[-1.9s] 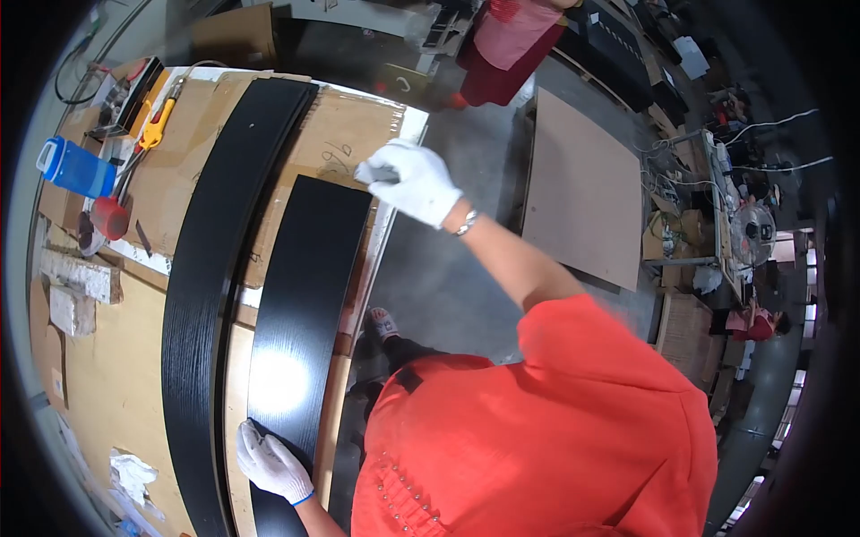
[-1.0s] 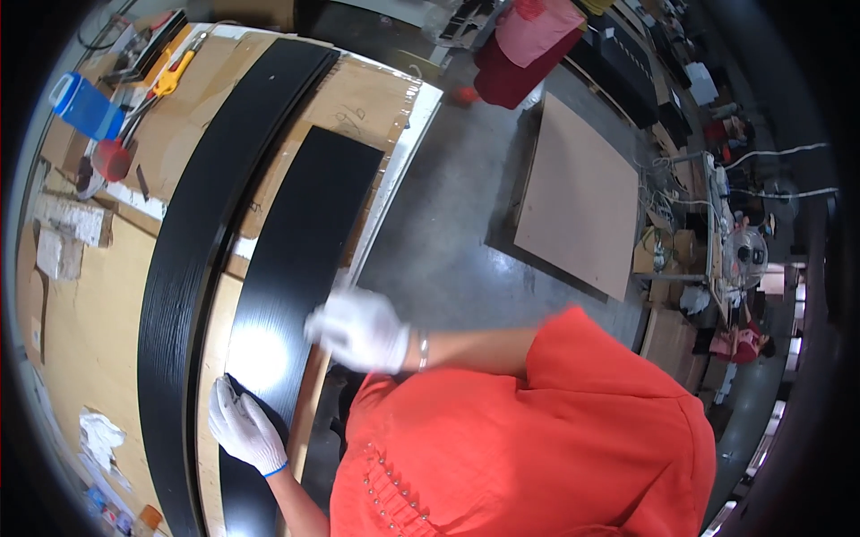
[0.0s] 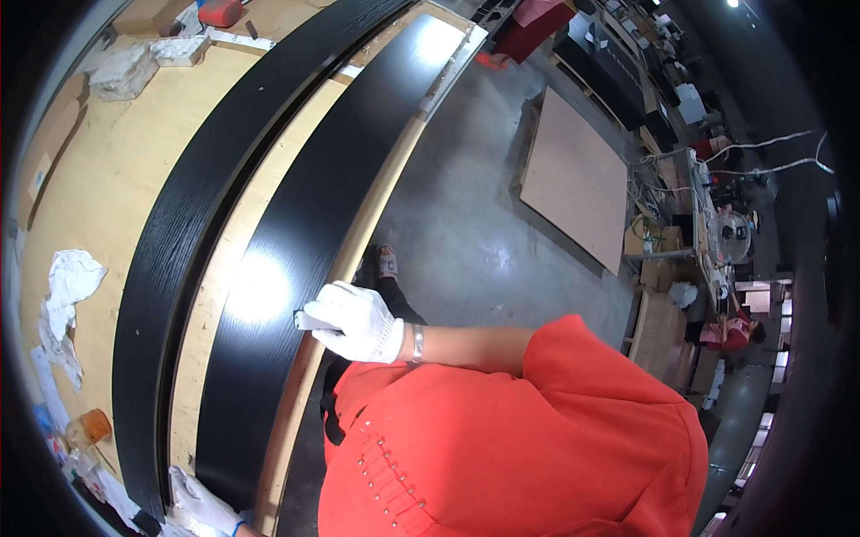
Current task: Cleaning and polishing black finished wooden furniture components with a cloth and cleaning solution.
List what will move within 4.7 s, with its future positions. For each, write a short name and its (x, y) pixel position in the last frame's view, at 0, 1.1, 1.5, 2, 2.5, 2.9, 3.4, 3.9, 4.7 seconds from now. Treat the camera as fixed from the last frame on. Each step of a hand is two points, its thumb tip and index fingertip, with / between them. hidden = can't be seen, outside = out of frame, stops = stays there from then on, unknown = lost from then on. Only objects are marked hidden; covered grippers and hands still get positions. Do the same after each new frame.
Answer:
stained white wiping cloth: (177, 481) (175, 455) (179, 506) outside outside outside outside outside outside
small gray sanding block: (310, 321) (272, 456) (256, 471) outside outside (206, 524) (208, 529) (205, 528) outside
left hand: (182, 476)/(172, 468) (176, 455)/(166, 449) (176, 512)/(164, 501) outside outside outside outside outside outside
right hand: (319, 324)/(309, 318) (280, 443)/(272, 446) (260, 469)/(246, 465) outside outside (213, 534)/(208, 526) (214, 536)/(209, 528) (210, 535)/(210, 528) outside

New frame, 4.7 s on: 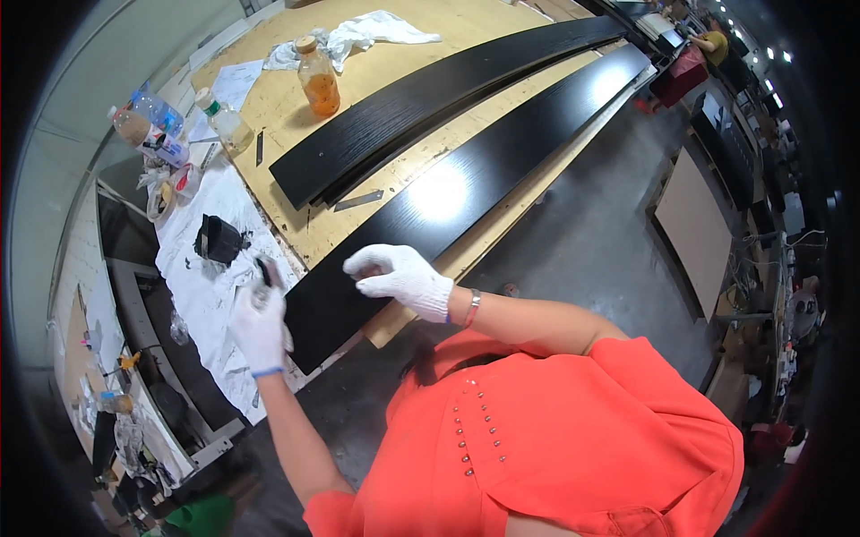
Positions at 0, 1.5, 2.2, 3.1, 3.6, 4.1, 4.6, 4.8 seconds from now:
long black wooden board: (464, 179) (523, 140) (479, 197) (510, 186) (520, 108) (470, 101) (464, 91) (441, 89)
stained white wiping cloth: (255, 295) (447, 145) (368, 220) (280, 338) (268, 314) (260, 296) (254, 282) (273, 262)
left hand: (272, 291)/(262, 284) (443, 138)/(422, 124) (380, 219)/(377, 208) (296, 334)/(279, 331) (301, 334)/(258, 333) (234, 308)/(242, 305) (263, 269)/(248, 274) (290, 255)/(271, 260)
right hand: (361, 289)/(348, 273) (558, 131)/(555, 128) (519, 110)/(523, 109) (563, 93)/(562, 92) (519, 65)/(520, 68) (484, 52)/(487, 54) (500, 39)/(502, 35) (509, 45)/(499, 37)

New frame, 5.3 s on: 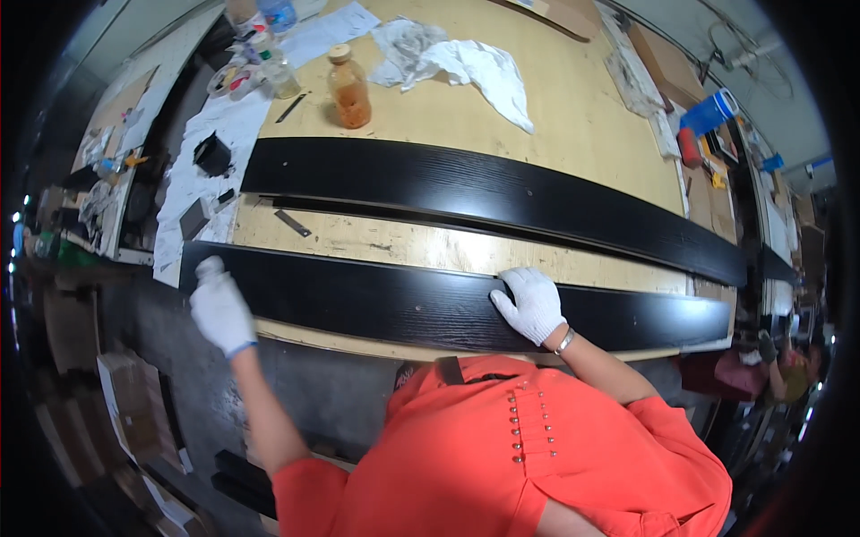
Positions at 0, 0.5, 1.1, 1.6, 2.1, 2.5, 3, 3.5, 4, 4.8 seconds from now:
stained white wiping cloth: (210, 271) (229, 251) (218, 237) (306, 308) (302, 310) (359, 263) (468, 265) (525, 287) (500, 327) (494, 326)
left hand: (216, 266)/(225, 267) (247, 260)/(239, 249) (215, 254)/(219, 237) (304, 215)/(306, 205) (301, 208)/(301, 205) (258, 209)/(261, 202) (254, 230)/(255, 221) (276, 237)/(280, 226) (292, 222)/(296, 214) (282, 223)/(288, 211)
right hand: (494, 296)/(504, 280) (503, 287)/(511, 276) (351, 296)/(354, 272) (315, 321)/(303, 310) (300, 321)/(301, 313) (362, 283)/(359, 268) (454, 300)/(456, 296) (517, 304)/(522, 302) (492, 337)/(502, 317) (492, 340)/(498, 319)

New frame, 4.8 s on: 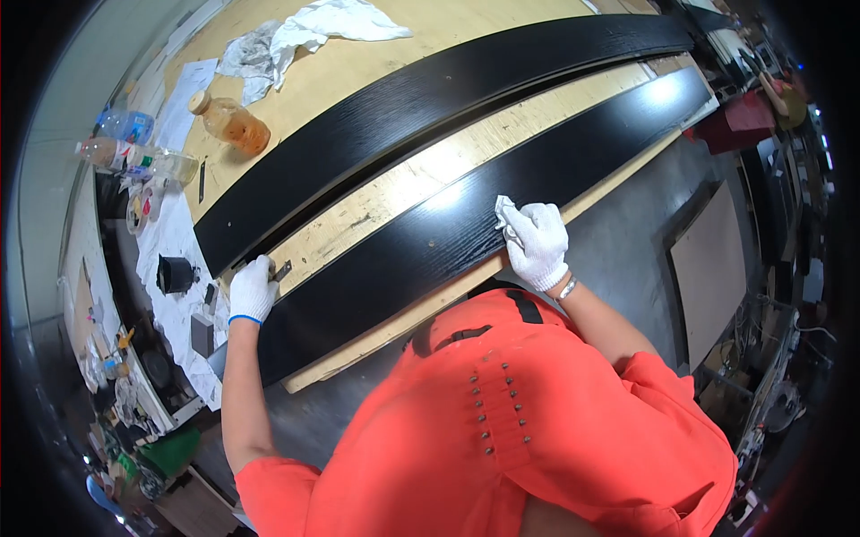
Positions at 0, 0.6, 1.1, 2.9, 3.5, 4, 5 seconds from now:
stained white wiping cloth: (505, 215) (509, 216) (512, 212) (476, 186) (483, 181) (475, 183) (636, 106)
flat metal scraper blade: (281, 271) (256, 294) (242, 280) (243, 356) (252, 352) hidden hidden
left hand: (271, 281)/(267, 268) (241, 316)/(230, 316) (243, 300)/(240, 302) (248, 365)/(243, 357) (255, 362)/(246, 355) (371, 285)/(372, 289) (517, 170)/(513, 181)
right hand: (514, 227)/(504, 205) (516, 231)/(506, 207) (522, 226)/(512, 203) (486, 183)/(486, 177) (490, 178)/(490, 174) (479, 182)/(489, 182) (638, 104)/(639, 103)

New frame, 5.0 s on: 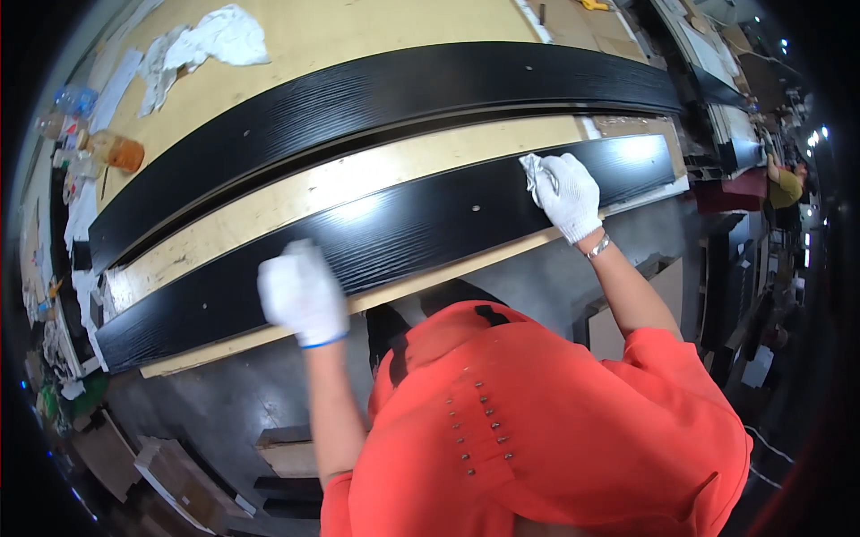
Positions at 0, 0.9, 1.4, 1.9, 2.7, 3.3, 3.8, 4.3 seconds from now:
stained white wiping cloth: (535, 173) (549, 161) (577, 258) (633, 256) (649, 238) (615, 213) (638, 209) (648, 216)
flat metal scraper blade: hidden (478, 160) hidden hidden (650, 148) (641, 124) (629, 141) (615, 159)
left hand: (308, 246)/(307, 255) (478, 168)/(477, 164) (570, 177)/(568, 174) (621, 148)/(614, 148) (645, 156)/(650, 148) (640, 136)/(638, 137) (630, 147)/(623, 146) (608, 159)/(615, 153)
right hand: (539, 171)/(542, 170) (553, 162)/(558, 169) (582, 265)/(575, 259) (637, 252)/(634, 255) (649, 241)/(651, 225) (619, 225)/(613, 210) (641, 212)/(638, 208) (653, 215)/(652, 210)

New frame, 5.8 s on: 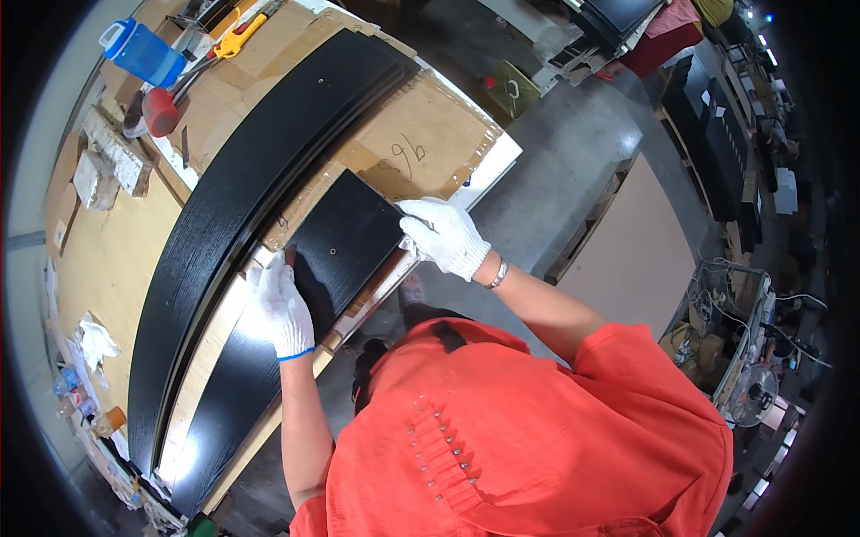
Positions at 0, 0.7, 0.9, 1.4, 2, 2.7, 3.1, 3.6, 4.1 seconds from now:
stained white wiping cloth: (410, 236) (449, 247) (482, 254) (479, 257) (470, 235) (268, 325) (232, 407) (187, 464) (162, 470)
flat metal scraper blade: (289, 256) (372, 200) (401, 224) (382, 216) (251, 363) (200, 434) (187, 468) (161, 475) (157, 497)
left hand: (283, 269)/(280, 256) (360, 215)/(364, 204) (375, 233)/(380, 219) (366, 229)/(371, 215) (321, 267)/(319, 258) (208, 430)/(210, 429) (193, 467)/(189, 466) (164, 477)/(161, 475) (170, 489)/(170, 487)
right hand: (404, 224)/(399, 214) (446, 237)/(442, 232) (483, 240)/(480, 234) (483, 245)/(479, 239) (461, 228)/(465, 216) (262, 319)/(251, 312) (229, 404)/(222, 399) (169, 456)/(176, 454) (140, 448)/(140, 443)

